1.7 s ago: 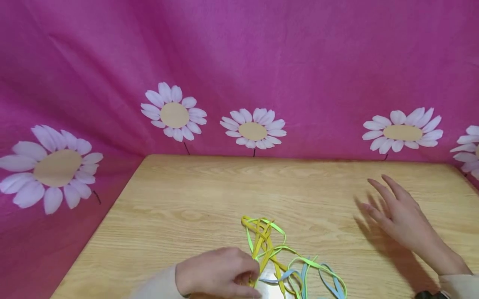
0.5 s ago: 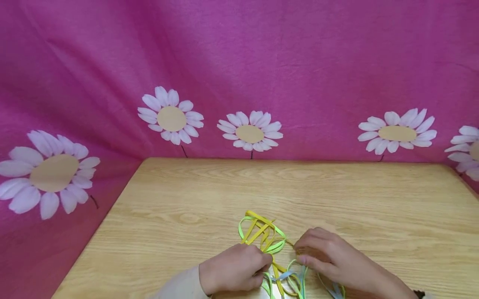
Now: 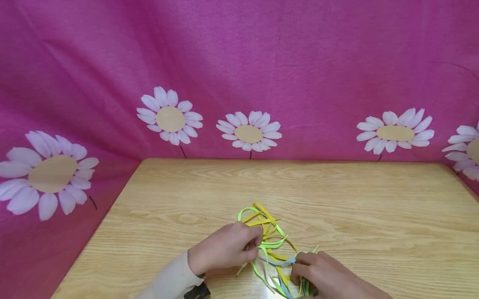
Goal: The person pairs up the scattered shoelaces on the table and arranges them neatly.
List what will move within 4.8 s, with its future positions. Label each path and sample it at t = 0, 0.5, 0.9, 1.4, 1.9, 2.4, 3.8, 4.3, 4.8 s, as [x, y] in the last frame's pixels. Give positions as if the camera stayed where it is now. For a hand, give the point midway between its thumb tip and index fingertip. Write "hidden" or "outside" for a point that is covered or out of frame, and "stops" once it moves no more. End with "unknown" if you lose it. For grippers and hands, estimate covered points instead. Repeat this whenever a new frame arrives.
neon green shoelace: [278, 285] [273, 233] [280, 233] [298, 214] [298, 194] [298, 191] [316, 218] [309, 201] [294, 189]
yellow shoelace: [263, 222] [252, 224] stops
left hand: [258, 243] [269, 202] [273, 199] [221, 180] [199, 173] [199, 174] [222, 185] [208, 190] [188, 178]
right hand: [295, 286] [286, 264] [278, 245] [318, 224] [350, 209] [360, 204] [379, 204] [379, 205] [395, 192]

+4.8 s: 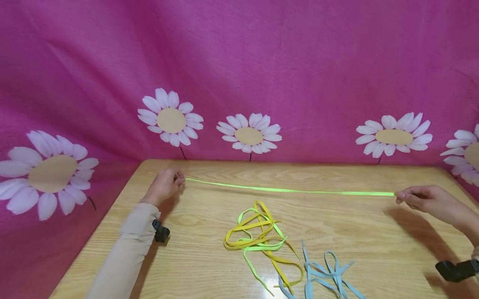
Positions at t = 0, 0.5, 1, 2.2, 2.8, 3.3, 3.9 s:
neon green shoelace: [293, 191] [293, 187] [295, 185] [291, 177] stops
left hand: [188, 180] [192, 178] stops
right hand: [394, 195] [394, 188] [393, 184] [387, 179] [390, 180] stops

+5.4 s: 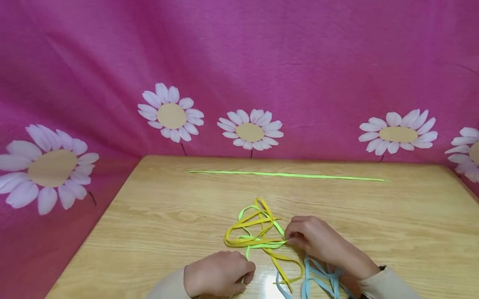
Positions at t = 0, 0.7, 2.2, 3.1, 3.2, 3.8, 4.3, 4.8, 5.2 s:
neon green shoelace: [274, 244] [278, 247] [292, 210] [293, 186] [294, 190] [292, 195] [293, 204] [292, 206] [292, 201]
left hand: [245, 281] [273, 262] [219, 240] [168, 197] [162, 192] [159, 187] [165, 188] [169, 187] [172, 185]
right hand: [287, 237] [283, 263] [426, 172] [434, 175] [434, 175] [427, 191] [420, 198] stops

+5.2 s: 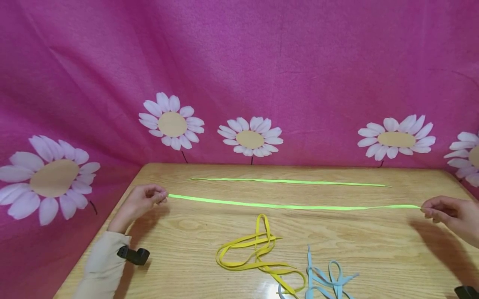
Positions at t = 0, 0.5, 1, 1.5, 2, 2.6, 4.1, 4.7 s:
neon green shoelace: [293, 207] [294, 203] [293, 195] [292, 195] [292, 192] [291, 190] [290, 185] [290, 185]
left hand: [173, 192] [176, 190] [181, 185] [185, 183] [186, 181] [187, 179] [190, 177] [209, 191]
right hand: [418, 204] [416, 203] [409, 199] [402, 199] [396, 196] [395, 193] [389, 187] [365, 184]

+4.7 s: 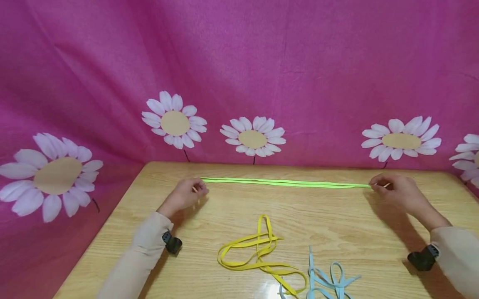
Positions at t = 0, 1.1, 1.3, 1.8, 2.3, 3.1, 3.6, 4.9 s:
yellow shoelace: [254, 242] [266, 245] [268, 253] [279, 276] [269, 233] [269, 198] [292, 203] [292, 207]
left hand: [211, 190] [271, 245] [274, 254] [274, 290] [261, 244] [227, 214] [200, 205] [183, 195]
right hand: [368, 185] [280, 241] [281, 252] [326, 223] [358, 211] [399, 181] [413, 185] [403, 201]

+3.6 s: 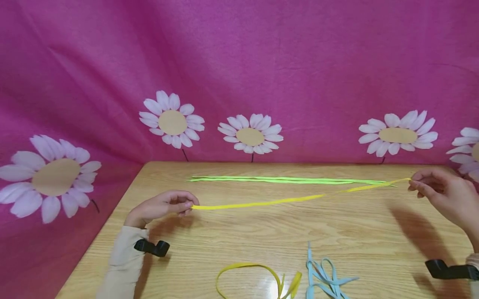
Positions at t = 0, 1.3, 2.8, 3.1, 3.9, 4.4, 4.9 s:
yellow shoelace: [290, 200] [291, 204] [290, 188] [290, 190] [291, 193] stops
left hand: [199, 203] [182, 194] [187, 183] [186, 183] [190, 187] stops
right hand: [410, 180] [401, 196] [394, 191] [394, 191] [392, 195] [392, 194] [397, 197]

